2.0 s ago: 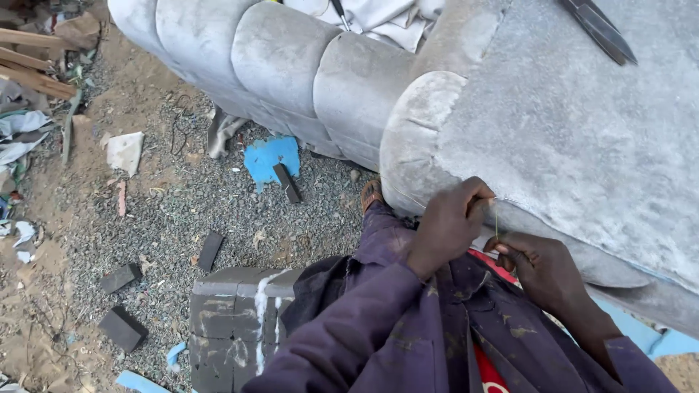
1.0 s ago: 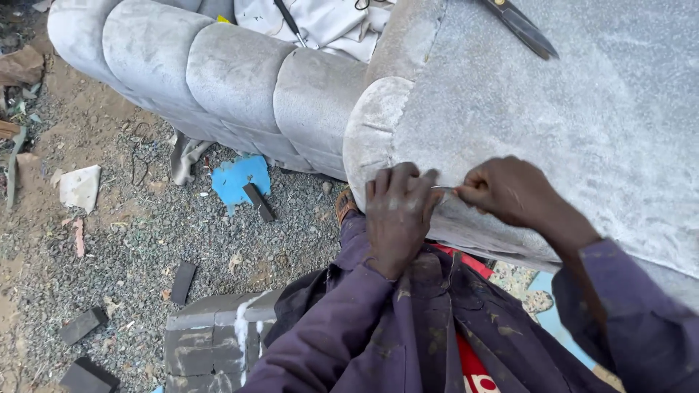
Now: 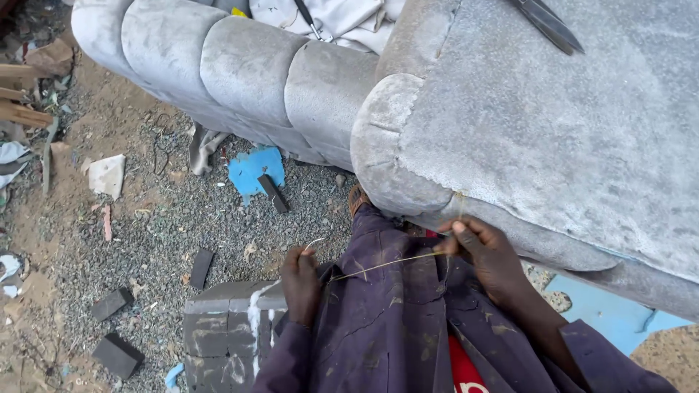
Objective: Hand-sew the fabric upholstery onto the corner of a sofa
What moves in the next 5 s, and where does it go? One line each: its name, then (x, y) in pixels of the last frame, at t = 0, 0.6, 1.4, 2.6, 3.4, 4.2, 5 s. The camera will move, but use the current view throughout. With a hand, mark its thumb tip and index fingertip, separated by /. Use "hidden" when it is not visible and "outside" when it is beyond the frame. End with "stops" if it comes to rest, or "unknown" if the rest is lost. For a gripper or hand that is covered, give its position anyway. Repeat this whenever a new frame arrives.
curved metal needle: (315, 242) (427, 194) (449, 198) (459, 198) (470, 197) hidden (436, 193)
strand of yellow thread: (388, 263) (483, 202) (459, 220) hidden hidden (388, 247) (450, 211)
left hand: (308, 253)/(317, 250) (411, 201)/(421, 192) (445, 205)/(445, 200) (444, 200)/(434, 203) (474, 195)/(462, 185) (324, 251)/(333, 256) (409, 202)/(418, 197)
right hand: (458, 224)/(440, 226) (540, 202)/(520, 222) (481, 235)/(463, 252) (488, 189)/(487, 206) (475, 212)/(492, 232) (432, 229)/(413, 220) (514, 211)/(485, 230)

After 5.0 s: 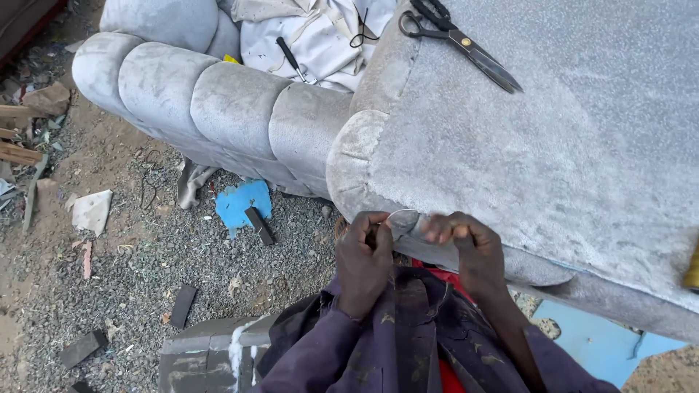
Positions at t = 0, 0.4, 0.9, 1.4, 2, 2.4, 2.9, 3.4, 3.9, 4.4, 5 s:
curved metal needle: (402, 211) (404, 214) (412, 214) (411, 214) (417, 211) (430, 207) (414, 216) (398, 225) (383, 233) (411, 217) (417, 215)
strand of yellow thread: (415, 227) (418, 233) (422, 228) (420, 226) hidden hidden hidden (369, 254) (411, 266) (425, 239) (429, 236)
left hand: (378, 220)/(386, 216) (390, 220)/(395, 216) (400, 216)/(406, 212) (399, 212)/(411, 209) (411, 217)/(404, 212) (424, 207)/(423, 205) (445, 218)/(446, 222) (317, 258)/(326, 257) (368, 243)/(372, 234) (405, 215)/(409, 215) (404, 217)/(414, 215)
right hand: (470, 223)/(449, 244) (474, 235)/(453, 257) (450, 233)/(435, 258) (443, 235)/(435, 264) (396, 300)/(383, 281) (443, 202)/(446, 223) (449, 234)/(455, 245) (416, 266)/(402, 242) (438, 247)/(422, 246) stops

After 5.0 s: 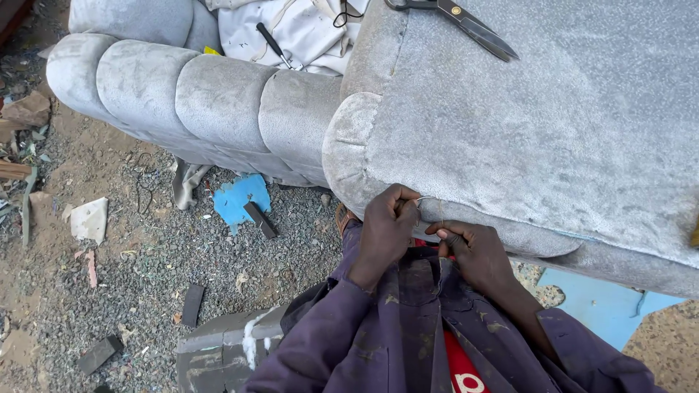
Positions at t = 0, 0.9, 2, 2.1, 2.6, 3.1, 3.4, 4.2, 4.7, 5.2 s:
curved metal needle: (424, 198) hidden (516, 242) (509, 244) (296, 272) (425, 198) (428, 195) (437, 194) (435, 197) (447, 195)
strand of yellow thread: (437, 218) hidden (419, 207) (416, 205) (373, 268) (453, 233) (442, 227) (436, 226) hidden hidden
left hand: (410, 201)/(420, 198) (426, 201)/(431, 200) (495, 235)/(515, 233) (480, 255)/(504, 240) (287, 269)/(298, 266) (416, 205)/(419, 201) (420, 197)/(422, 196) (421, 192)/(435, 191) (433, 208)/(424, 201) (439, 196)/(431, 195)
right hand: (441, 228)/(428, 228) (490, 177)/(484, 191) (507, 249)/(529, 272) (516, 251)/(520, 281) (441, 222)/(422, 224) (455, 251)/(443, 253) (442, 251)/(428, 247) (434, 247)/(428, 254) (444, 270)/(455, 272) (458, 199)/(475, 220)

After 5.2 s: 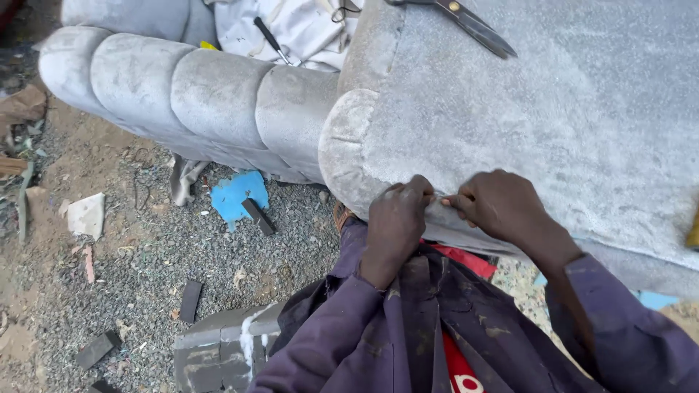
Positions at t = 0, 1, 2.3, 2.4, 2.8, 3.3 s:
strand of yellow thread: hidden (365, 256) (446, 214) stops
left hand: (434, 198)/(427, 197) (284, 253)/(292, 253) (427, 203)/(430, 195) (429, 204)/(433, 195) (423, 203)/(433, 204) (423, 215)/(418, 207)
right hand: (454, 200)/(470, 222) (443, 230)/(422, 224) (454, 233)/(435, 251) (451, 232)/(436, 251) (437, 237)/(440, 256) (427, 243)/(427, 250)

